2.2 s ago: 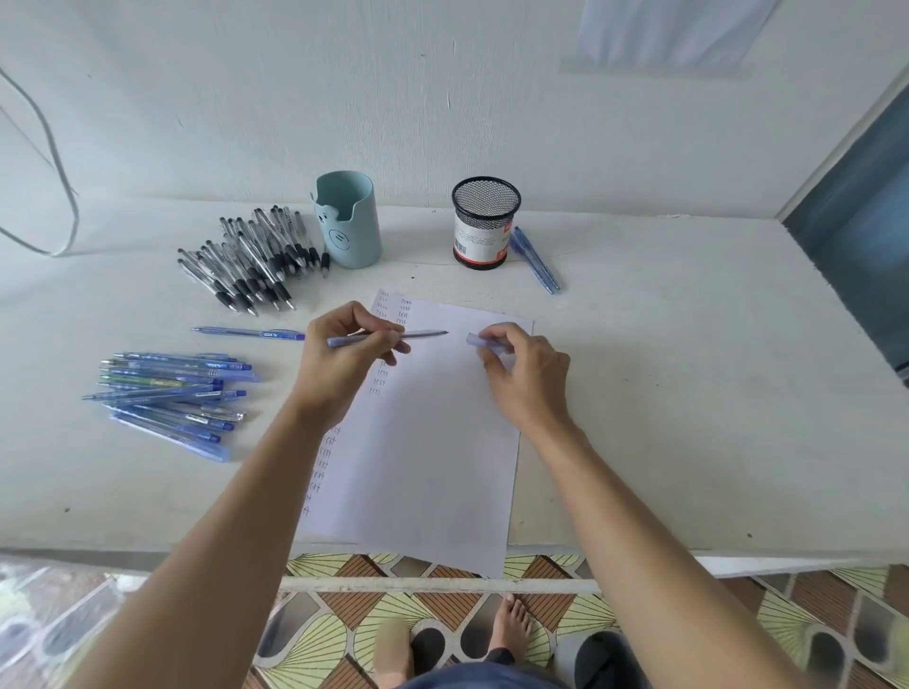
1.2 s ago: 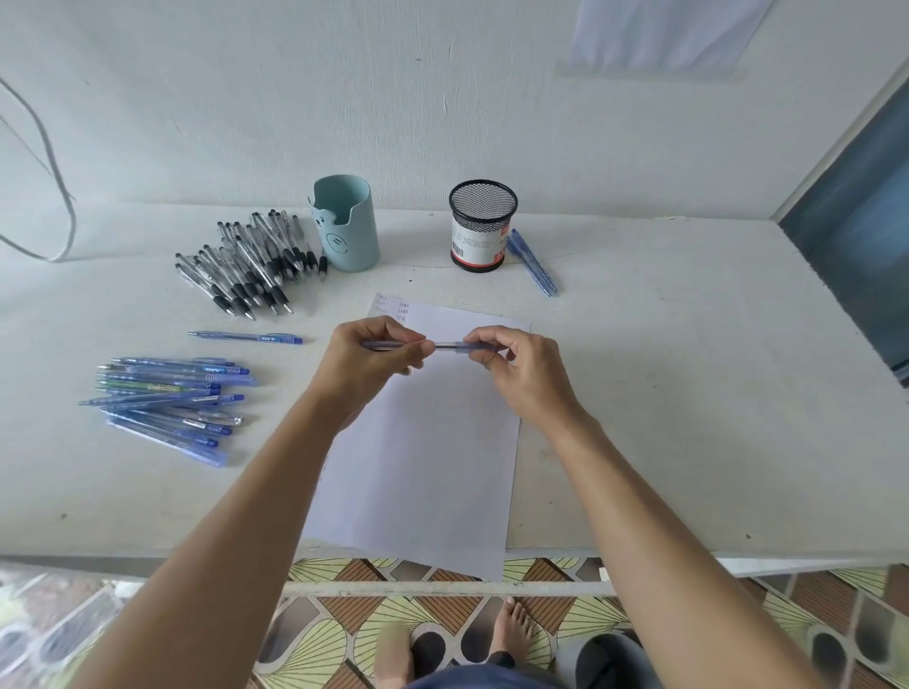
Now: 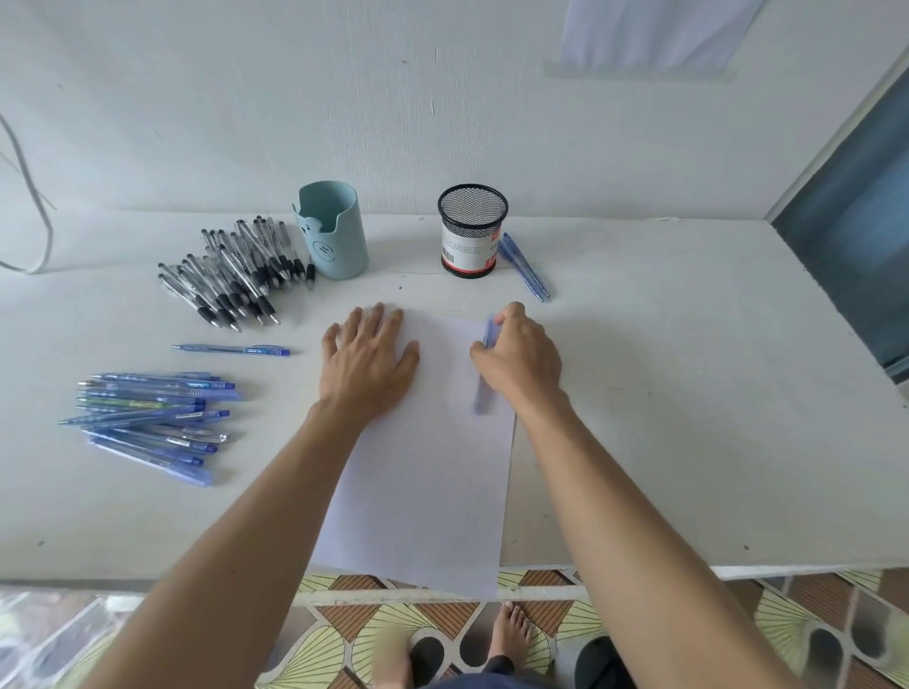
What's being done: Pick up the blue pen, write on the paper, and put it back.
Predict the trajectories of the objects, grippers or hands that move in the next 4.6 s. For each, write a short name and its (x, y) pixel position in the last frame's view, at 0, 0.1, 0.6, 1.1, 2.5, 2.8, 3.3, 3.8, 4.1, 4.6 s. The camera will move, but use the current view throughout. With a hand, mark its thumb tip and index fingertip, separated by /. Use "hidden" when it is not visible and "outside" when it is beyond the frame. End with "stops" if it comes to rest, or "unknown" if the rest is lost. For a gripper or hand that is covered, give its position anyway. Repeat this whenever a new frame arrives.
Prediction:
white sheet of paper: (415, 452) (415, 452) (415, 452) (415, 452) (406, 437) stops
blue pen with translucent cap: (486, 364) (501, 333) (549, 251) (525, 261) (537, 268) stops
blue retractable pen: (234, 349) (234, 349) (234, 349) (234, 349) (357, 314) (366, 327) (324, 330) (312, 348) (319, 348) (322, 350)
left hand: (410, 340)/(396, 309) (410, 340)/(396, 309) (409, 342)/(397, 313) (412, 341)/(395, 312) (345, 286)/(372, 345) (355, 286)/(389, 341) (317, 293)/(373, 312) (341, 368)/(319, 367) stops
right hand: (483, 341)/(504, 325) (500, 333)/(506, 318) (559, 265)/(551, 249) (520, 274)/(523, 254) (434, 380)/(457, 329) (443, 373)/(458, 327) stops

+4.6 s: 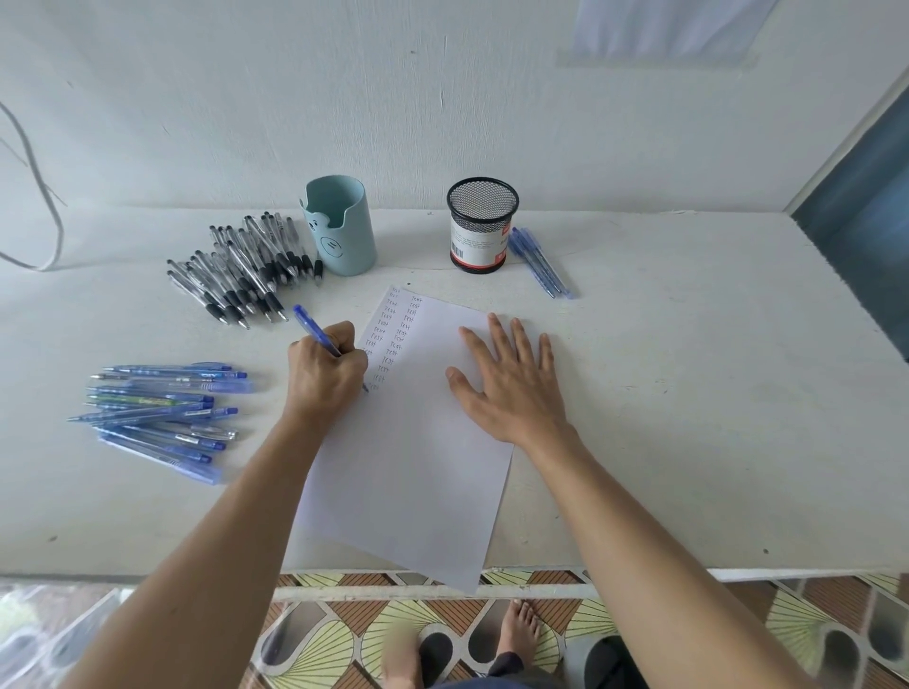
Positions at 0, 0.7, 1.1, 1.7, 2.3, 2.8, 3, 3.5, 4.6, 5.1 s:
blue retractable pen: (330, 347) (337, 351) (341, 340) (415, 344) (433, 362) (492, 310) (559, 261) (547, 255) (551, 264) (551, 264)
blue retractable pen: (179, 374) (179, 374) (179, 374) (179, 374) (179, 374) (179, 374) (179, 374) (179, 374) (180, 377) (239, 313)
left hand: (347, 367)/(332, 363) (357, 371)/(342, 370) (345, 301)/(347, 311) (418, 326)/(415, 353) (387, 324)/(375, 296) (385, 325)/(377, 296) (385, 326)/(376, 294) (387, 330)/(377, 297) (225, 371)/(239, 365) (261, 316)/(256, 300)
right hand: (454, 368)/(467, 322) (454, 368)/(468, 324) (456, 367)/(467, 324) (480, 354)/(483, 326) (438, 340)/(468, 344) (493, 304)/(489, 302) (561, 281)/(549, 277) (544, 263)/(536, 259) (449, 369)/(454, 329) (446, 372)/(454, 328)

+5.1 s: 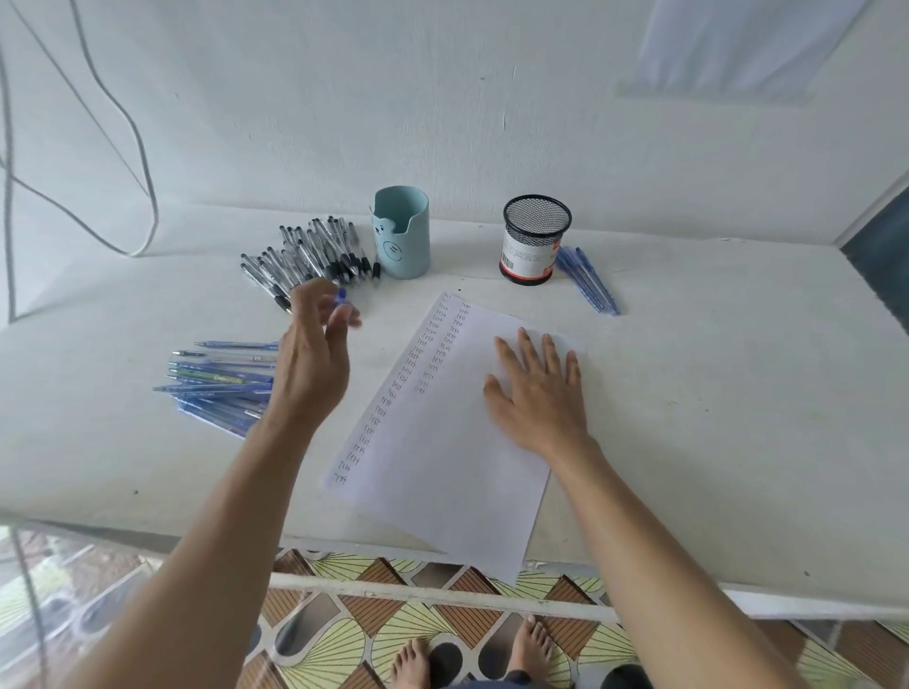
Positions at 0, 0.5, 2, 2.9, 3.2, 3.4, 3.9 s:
blue retractable pen: (324, 301) (375, 347) (375, 350) (383, 352) (368, 344) (396, 354) (453, 364)
left hand: (338, 306)/(335, 292) (376, 301)/(391, 274) (394, 370)/(374, 366) (402, 370)/(381, 366) (389, 320)/(390, 327) (398, 310)/(417, 329) (458, 336)/(450, 352)
right hand: (493, 374)/(502, 334) (492, 376)/(503, 333) (490, 376)/(503, 333) (491, 375)/(504, 334) (490, 375)/(503, 334) (492, 376)/(504, 334) (513, 371)/(513, 332)

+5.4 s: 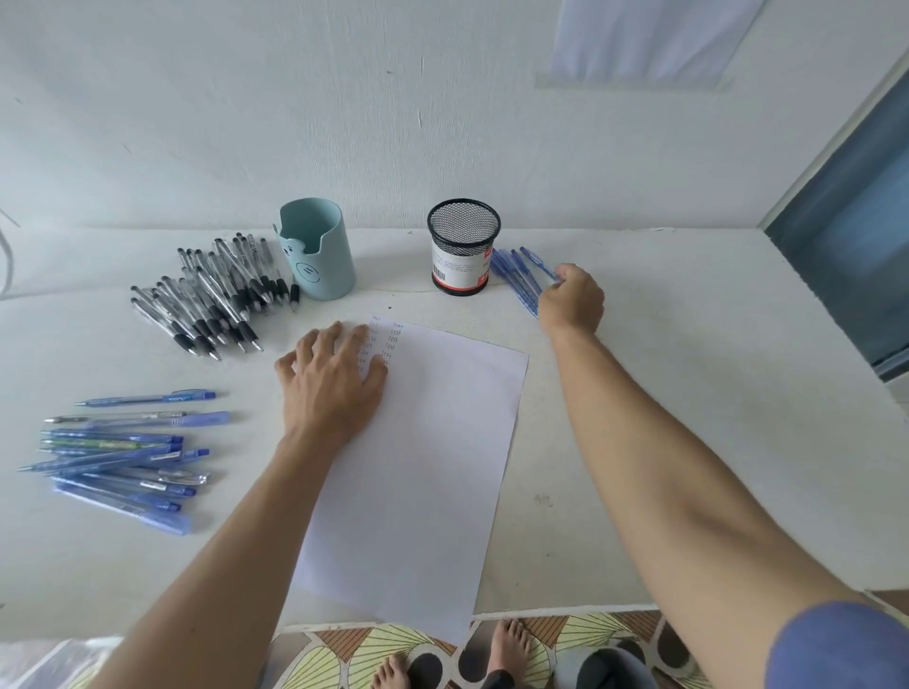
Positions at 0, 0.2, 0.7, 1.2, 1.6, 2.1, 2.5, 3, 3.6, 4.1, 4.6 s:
light blue retractable pen: (148, 399) (148, 399) (148, 399) (140, 403) (204, 348) (288, 388) (292, 382) (278, 403) (288, 403) stops
left hand: (375, 355)/(360, 327) (375, 356)/(360, 327) (354, 355)/(348, 323) (193, 407)/(191, 409) (219, 358)/(218, 342) (291, 349)/(325, 393) (268, 343)/(322, 324) (313, 420)/(289, 422) (317, 423)/(294, 422) (321, 424)/(298, 423) (321, 421)/(301, 424)
right hand: (563, 288)/(557, 271) (542, 281)/(538, 281) (449, 367)/(453, 342) (429, 397)/(434, 357) stops

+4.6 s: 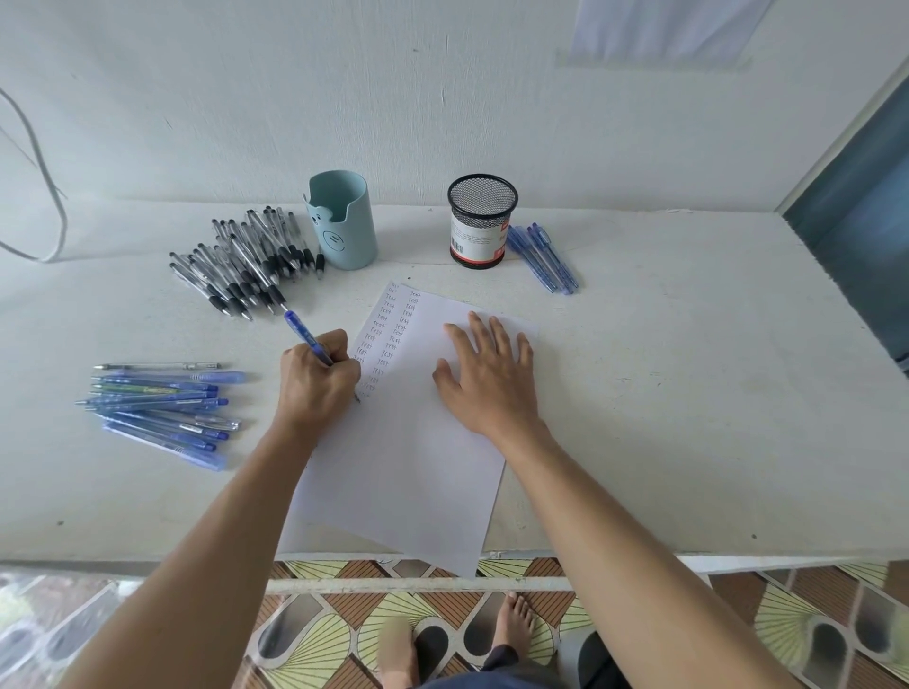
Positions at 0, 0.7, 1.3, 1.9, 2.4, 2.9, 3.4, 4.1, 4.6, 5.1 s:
light blue retractable pen: (321, 354) (349, 344) (429, 371) (518, 294) (567, 252) (566, 258) stops
clear pen with silver tip: (161, 367) (161, 367) (161, 367) (161, 367) (161, 367) (161, 367) (161, 367) (212, 363) (283, 323) (311, 351)
left hand: (344, 375)/(326, 375) (367, 319)/(357, 341) (380, 321)/(379, 298) (385, 331)/(375, 298) (384, 332)/(376, 297) (382, 334)/(371, 297) (301, 336)/(308, 320) (235, 364)/(250, 344) (303, 322)/(300, 314) (353, 348)/(339, 339)
right hand: (445, 360)/(453, 324) (446, 360)/(452, 323) (445, 348)/(459, 344) (522, 294)/(518, 294) (578, 263)/(560, 268) (544, 273)/(554, 253) (453, 363)/(462, 328) stops

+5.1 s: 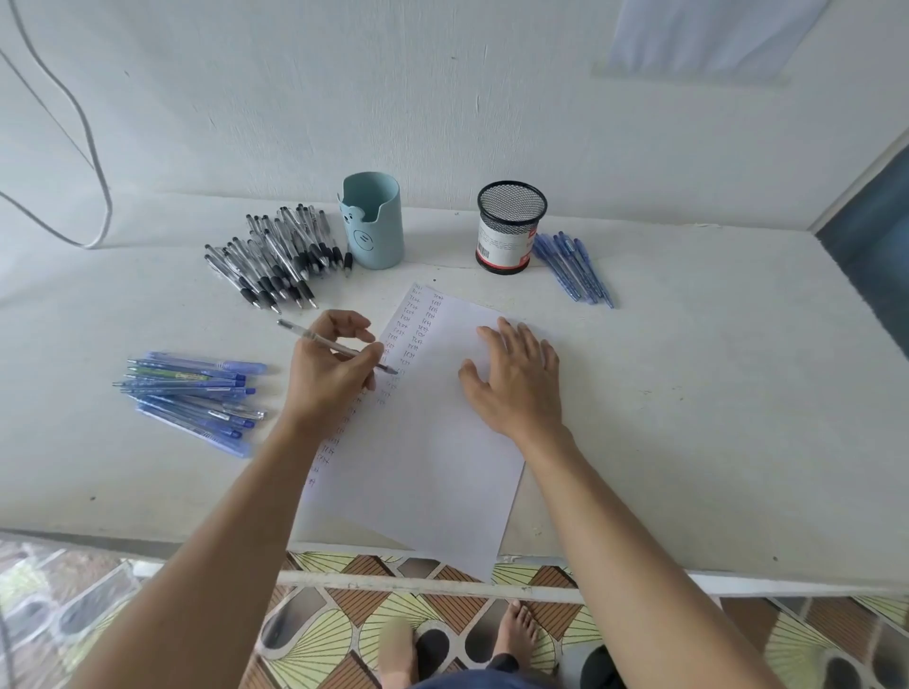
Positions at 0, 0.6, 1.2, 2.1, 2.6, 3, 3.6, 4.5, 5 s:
white sheet of paper: (429, 425) (429, 425) (429, 425) (427, 418) (448, 411) (448, 411) hidden hidden hidden
clear pen with silver tip: (338, 347) (334, 363) (337, 364) (335, 358) (426, 339) (714, 570) outside hidden hidden
left hand: (378, 346)/(365, 337) (357, 376)/(339, 378) (359, 378)/(340, 376) (372, 348)/(366, 345) (460, 339)/(446, 378) (731, 577)/(691, 608) outside outside/(636, 678) outside
right hand: (472, 362)/(484, 329) (475, 364)/(484, 331) (475, 364)/(484, 330) (456, 361)/(469, 324) (524, 346)/(540, 316) (816, 573)/(829, 523) outside outside/(692, 679) outside

